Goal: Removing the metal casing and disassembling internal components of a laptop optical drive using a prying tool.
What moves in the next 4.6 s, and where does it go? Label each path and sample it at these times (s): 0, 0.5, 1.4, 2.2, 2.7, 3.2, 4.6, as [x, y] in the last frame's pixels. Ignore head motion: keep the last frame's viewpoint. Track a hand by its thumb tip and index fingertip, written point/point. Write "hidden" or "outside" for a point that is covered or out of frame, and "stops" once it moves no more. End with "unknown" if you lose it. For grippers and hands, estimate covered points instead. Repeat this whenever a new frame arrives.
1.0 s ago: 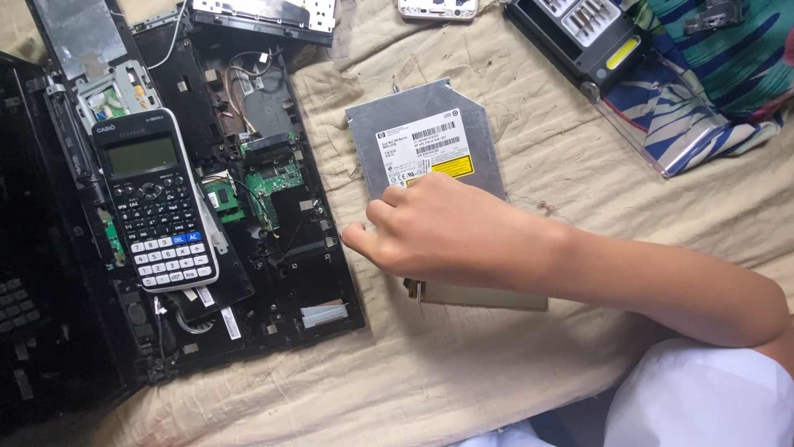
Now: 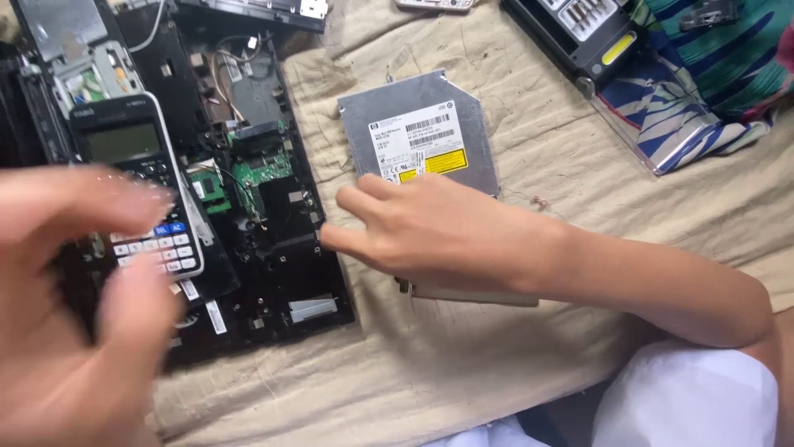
left hand: [148, 284]/[118, 204] [311, 234]/[328, 163] [314, 252]/[314, 244] [319, 250]/[317, 238] [311, 246]/[317, 236] [313, 248]/[315, 245] [311, 217]/[303, 207]
right hand: [393, 239]/[346, 225] [361, 247]/[329, 224] [351, 275]/[328, 253] [345, 276]/[303, 254] [351, 273]/[318, 255] [359, 264]/[323, 251] [433, 111]/[409, 89]

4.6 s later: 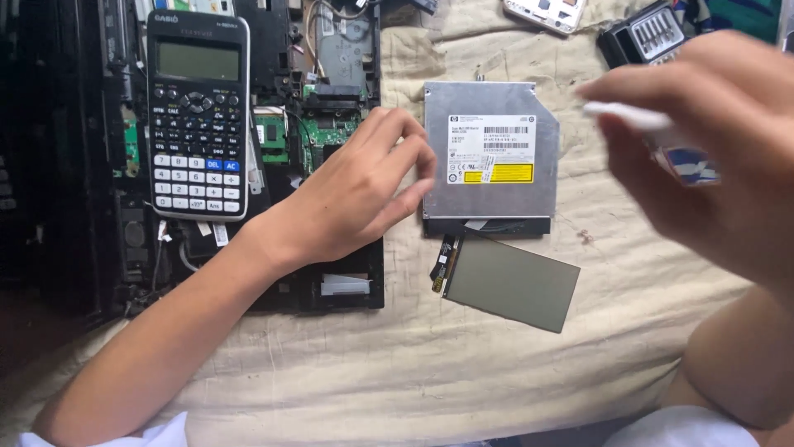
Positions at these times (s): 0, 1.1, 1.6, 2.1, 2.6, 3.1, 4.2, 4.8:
small white screwdriver: [627, 115] [469, 185] [468, 182] [497, 157] [696, 100] [678, 110] hidden [545, 175]
left hand: [426, 183]/[424, 170] [443, 194]/[437, 184] [442, 190]/[446, 180] [452, 192]/[458, 153] [430, 160]/[458, 134] [431, 167]/[461, 132] [447, 238]/[471, 116] [443, 217]/[478, 127]
right hand: [602, 120]/[597, 92] [472, 193]/[457, 168] [485, 187]/[475, 170] [524, 172]/[499, 156] [679, 100]/[673, 110] [665, 106]/[657, 111] [482, 153]/[542, 101] [509, 149]/[543, 113]

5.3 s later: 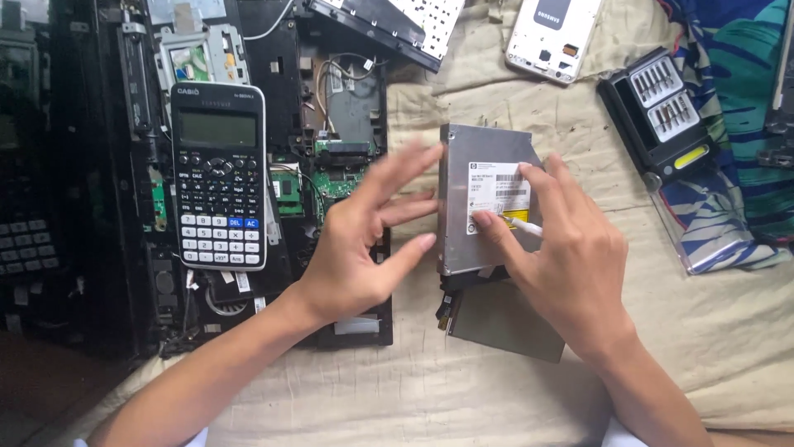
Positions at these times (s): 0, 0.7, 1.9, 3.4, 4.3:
laptop optical drive: [489, 205] [487, 208] [487, 211] [514, 216] [513, 316]
silver metal drive cover with label: [494, 199] [489, 199] [490, 199] [517, 214] [516, 310]
small white screwdriver: [526, 227] [507, 236] [447, 276] [567, 178] [551, 220]
left hand: [425, 246]/[420, 139] [427, 231]/[425, 148] [419, 236]/[413, 148] [442, 270]/[457, 176] [449, 354]/[481, 359]
right hand: [484, 214]/[528, 169] [463, 228]/[503, 182] [439, 240]/[450, 199] [537, 160]/[545, 169] [529, 215]/[538, 247]

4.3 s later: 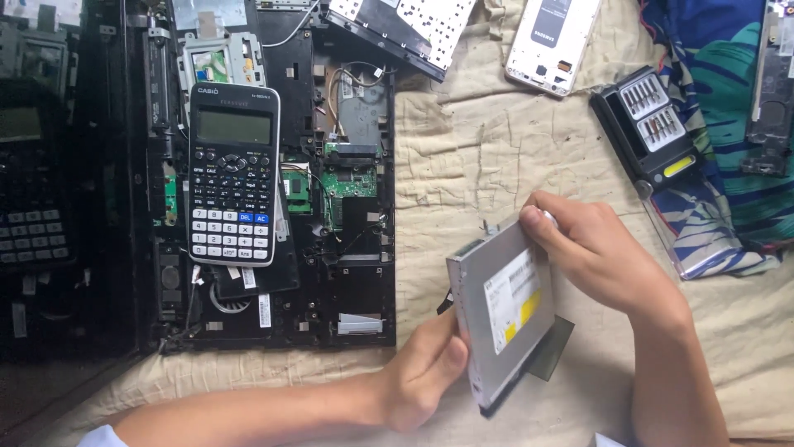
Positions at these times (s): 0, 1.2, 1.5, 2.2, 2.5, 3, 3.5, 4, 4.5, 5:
laptop optical drive: [506, 310] [449, 323] [447, 330] [442, 330] [444, 335] [436, 319] [440, 310] [450, 304] [414, 278] [405, 281]
silver metal drive cover with label: [511, 304] [456, 342] [450, 353] [446, 351] [449, 348] [443, 340] [451, 310] [459, 305] [417, 273] [409, 272]
small white screwdriver: [548, 219] hidden hidden [479, 376] [483, 386] [478, 355] [553, 331] [522, 270] [525, 246] hidden
left hand: [460, 344]/[486, 349] [438, 309]/[490, 276] [436, 320]/[488, 292] [430, 317]/[477, 297] [432, 321]/[479, 304] [429, 300]/[476, 292] [417, 289]/[494, 275] [422, 286]/[493, 270] [356, 239]/[436, 225] [357, 243]/[426, 228]
right hand: [528, 214]/[535, 244] [445, 321]/[451, 308] [437, 331]/[447, 321] [438, 336]/[448, 321] [438, 330]/[453, 332] [434, 316]/[438, 301] [484, 308]/[471, 266] [473, 261]/[467, 226] [480, 254]/[491, 250] [381, 345]/[437, 328]

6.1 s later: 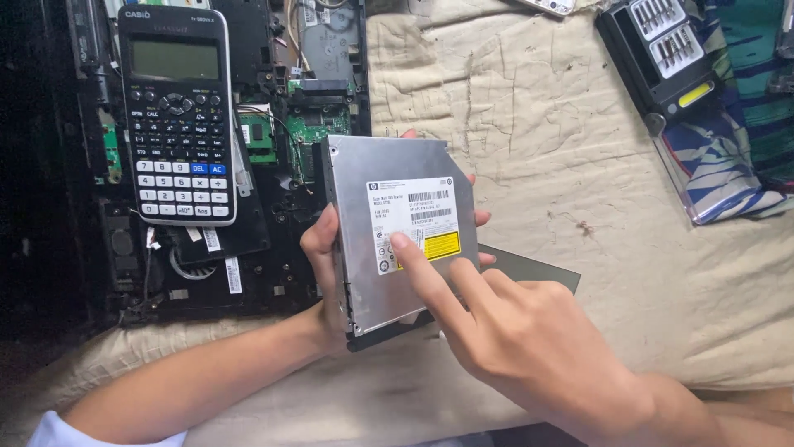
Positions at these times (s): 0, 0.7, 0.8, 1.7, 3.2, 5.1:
laptop optical drive: [399, 238] [420, 259] [431, 290] [390, 377] [441, 169] [461, 176]
silver metal drive cover with label: [404, 231] [424, 250] [440, 290] hidden [601, 251] [605, 270]
small white screwdriver: [444, 334] [483, 364] [497, 375] hidden [666, 175] hidden
left hand: [338, 207]/[417, 135] [359, 226]/[445, 168] [396, 270]/[458, 277] [418, 351]/[503, 287] [352, 120]/[435, 104] [419, 157]/[460, 119]
right hand: [461, 290]/[402, 229] [463, 322]/[446, 298] [460, 315]/[448, 295] [401, 358]/[440, 331] [628, 143]/[684, 114] unknown

